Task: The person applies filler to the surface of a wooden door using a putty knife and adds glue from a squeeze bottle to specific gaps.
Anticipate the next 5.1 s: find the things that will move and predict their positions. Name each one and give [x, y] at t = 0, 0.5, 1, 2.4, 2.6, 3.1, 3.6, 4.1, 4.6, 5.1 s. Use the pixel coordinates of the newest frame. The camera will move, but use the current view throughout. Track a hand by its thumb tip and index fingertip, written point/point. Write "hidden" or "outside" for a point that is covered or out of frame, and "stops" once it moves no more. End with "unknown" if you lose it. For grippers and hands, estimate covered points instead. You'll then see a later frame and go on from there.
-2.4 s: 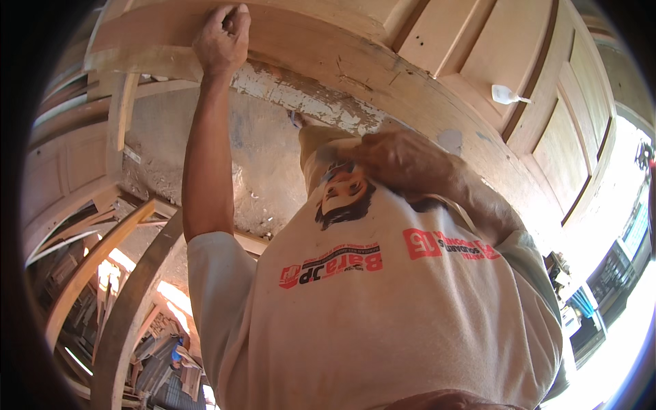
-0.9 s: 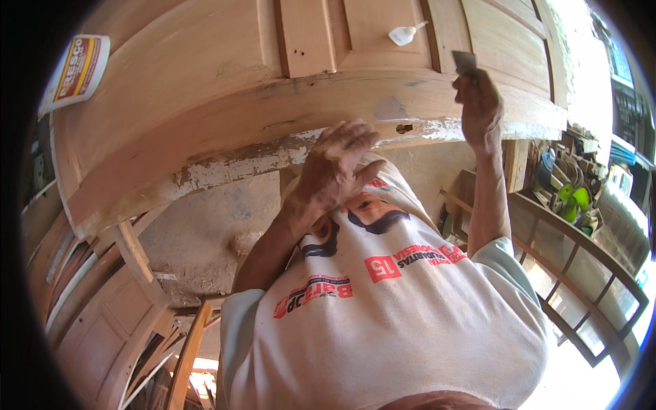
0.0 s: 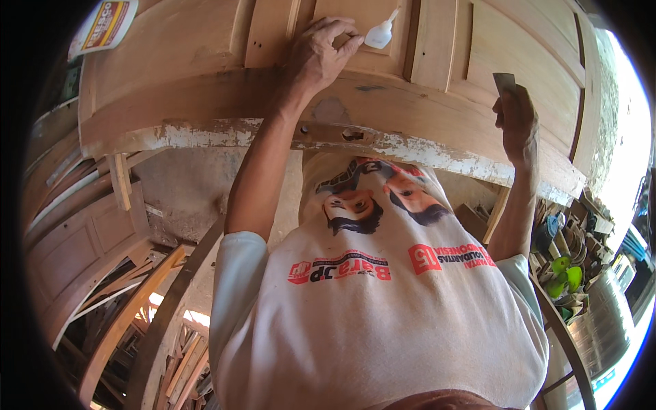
small white squeeze glue bottle: [379, 36] [385, 21] [204, 65] hidden hidden hidden hidden hidden hidden hidden
putty knife with wooden handle: [506, 87] [458, 60] [376, 47] [320, 59] [317, 58] [317, 61] [319, 60] [332, 63] [330, 54] [317, 62]
left hand: [364, 44]/[357, 20] [396, 30]/[376, 19] [220, 51]/[208, 53] [183, 64]/[172, 72] stops
right hand: [506, 91]/[498, 98] [459, 66]/[454, 67] [384, 50]/[384, 50] [325, 60]/[320, 51] [323, 60]/[317, 51] [319, 63]/[320, 52] [322, 61]/[323, 47] [339, 64]/[343, 53] [331, 60]/[337, 49] [320, 64]/[322, 52]

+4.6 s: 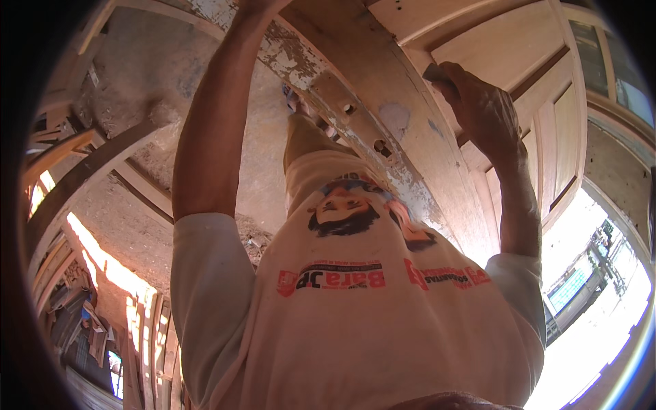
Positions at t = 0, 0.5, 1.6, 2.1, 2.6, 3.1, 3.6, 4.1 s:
putty knife with wooden handle: [437, 76] [419, 69] [431, 90] [417, 69] [419, 69] [416, 69] [435, 85] [430, 85]
right hand: [436, 83]/[442, 78] [422, 75]/[429, 67] [435, 98]/[439, 86] [421, 76]/[428, 68] [422, 76]/[429, 66] [419, 77]/[424, 62] [439, 95]/[445, 90] [434, 97]/[438, 80]

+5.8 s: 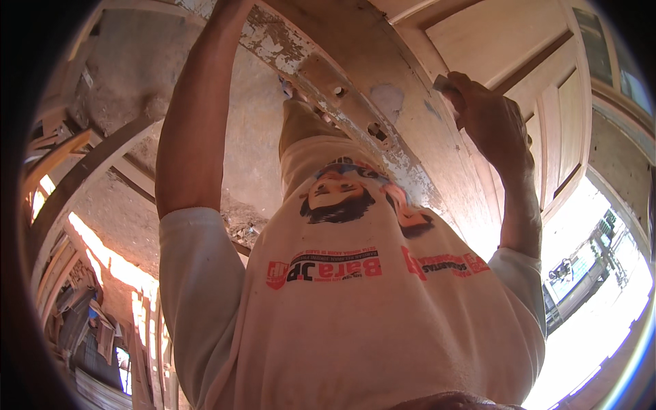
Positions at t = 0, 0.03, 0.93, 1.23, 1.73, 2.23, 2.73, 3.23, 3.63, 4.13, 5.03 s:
putty knife with wooden handle: [444, 85] [447, 81] [424, 66] [429, 79] [443, 75] [426, 67] [424, 66] [431, 83] [447, 89] [434, 79] [418, 71]
right hand: [450, 90]/[457, 86] [450, 86]/[458, 83] [431, 74]/[440, 70] [443, 86]/[449, 81] [451, 81]/[460, 80] [431, 74]/[439, 68] [431, 74]/[439, 69] [436, 87]/[444, 79] [462, 104]/[452, 87] [455, 96]/[440, 72] [439, 95]/[424, 68]

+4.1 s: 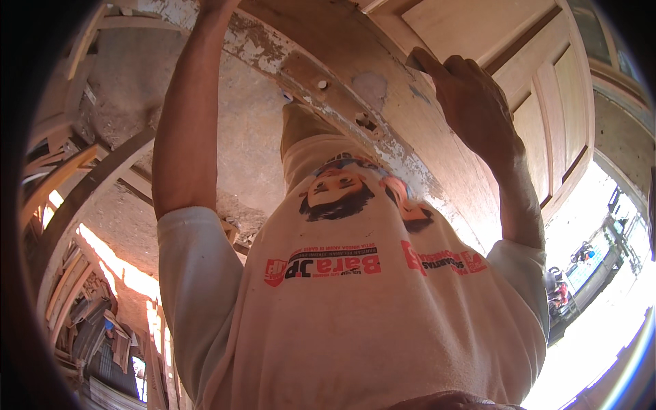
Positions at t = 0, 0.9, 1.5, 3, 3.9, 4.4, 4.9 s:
putty knife with wooden handle: [418, 63] [401, 57] [426, 92] [397, 138] [391, 130] [398, 131] [403, 128]
right hand: [442, 78]/[423, 55] [425, 79]/[407, 53] [441, 120]/[436, 96] [385, 96]/[381, 95] [399, 96]/[388, 95] [401, 98]/[393, 96] [402, 95]/[394, 92]

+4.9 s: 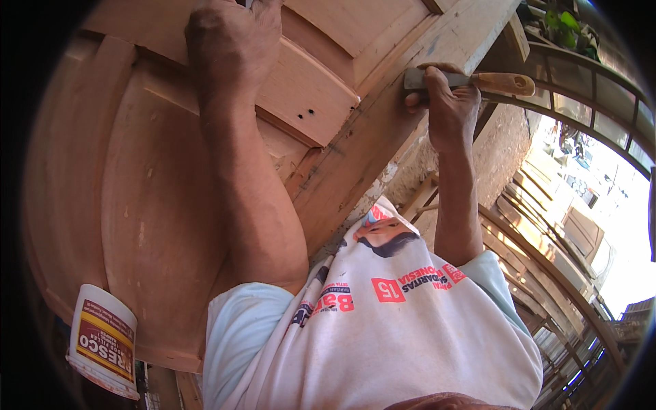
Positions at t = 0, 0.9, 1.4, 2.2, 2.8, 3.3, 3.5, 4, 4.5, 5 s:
putty knife with wooden handle: [467, 81] [461, 92] [450, 114] [465, 99] [469, 87] [456, 85] [467, 100] [468, 90] [460, 93] [464, 101]
right hand: [432, 68]/[418, 69] [420, 78]/[411, 79] [409, 91]/[404, 89] [431, 75]/[422, 74] [427, 67]/[421, 69] [413, 69]/[403, 75] [435, 76]/[423, 74] [432, 70]/[419, 72] [418, 77]/[408, 79] [439, 79]/[424, 73]

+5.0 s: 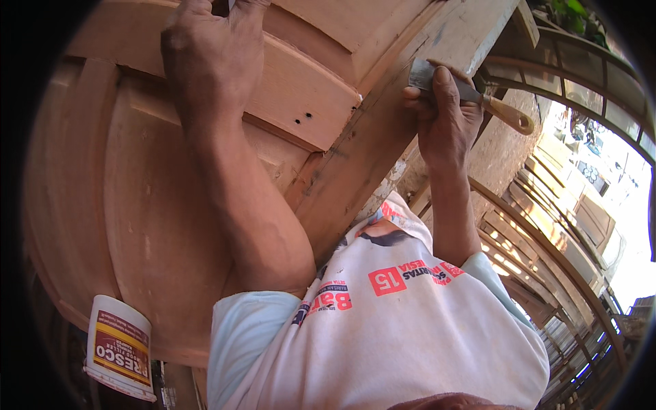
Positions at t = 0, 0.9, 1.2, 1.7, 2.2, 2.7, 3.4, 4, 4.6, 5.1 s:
small white squeeze glue bottle: [231, 4] outside outside outside outside outside outside outside stops
putty knife with wooden handle: [476, 95] [477, 84] [493, 68] [491, 59] [492, 54] [491, 41] [489, 55] [481, 68] [477, 97] [493, 58]
right hand: [448, 71]/[431, 64] [433, 62]/[427, 61] [460, 45]/[449, 45] [454, 37]/[445, 39] [454, 37]/[444, 37] [450, 32]/[439, 38] [442, 41]/[434, 47] [435, 51]/[424, 55] [434, 62]/[429, 60] [452, 36]/[444, 39]

